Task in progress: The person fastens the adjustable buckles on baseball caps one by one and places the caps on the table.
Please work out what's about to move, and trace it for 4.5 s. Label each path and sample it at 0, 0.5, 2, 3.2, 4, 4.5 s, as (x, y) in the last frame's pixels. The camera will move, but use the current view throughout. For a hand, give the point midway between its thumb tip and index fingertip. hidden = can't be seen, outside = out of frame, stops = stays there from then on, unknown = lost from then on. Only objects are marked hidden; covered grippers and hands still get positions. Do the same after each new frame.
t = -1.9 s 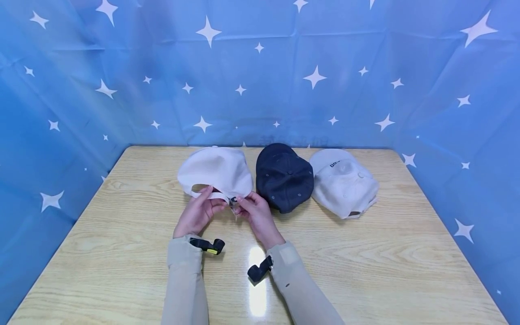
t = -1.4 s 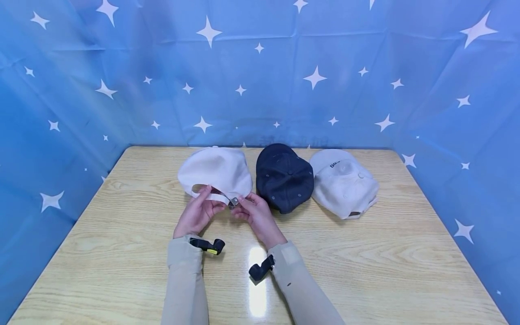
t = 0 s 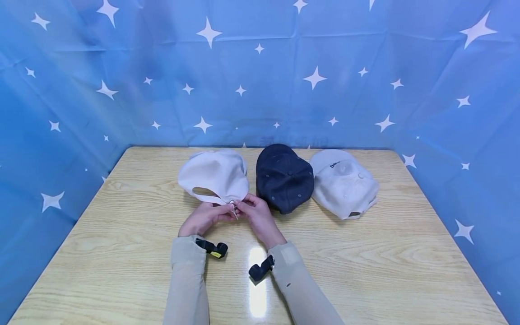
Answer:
left hand: (239, 205) (226, 201) (234, 202) (233, 203) (230, 200) (230, 199)

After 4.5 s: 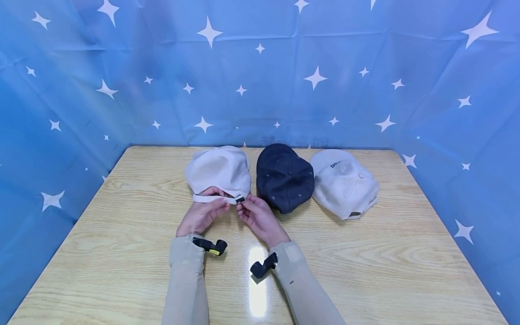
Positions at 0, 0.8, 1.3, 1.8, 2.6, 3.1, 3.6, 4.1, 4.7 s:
left hand: (230, 199) (240, 201) stops

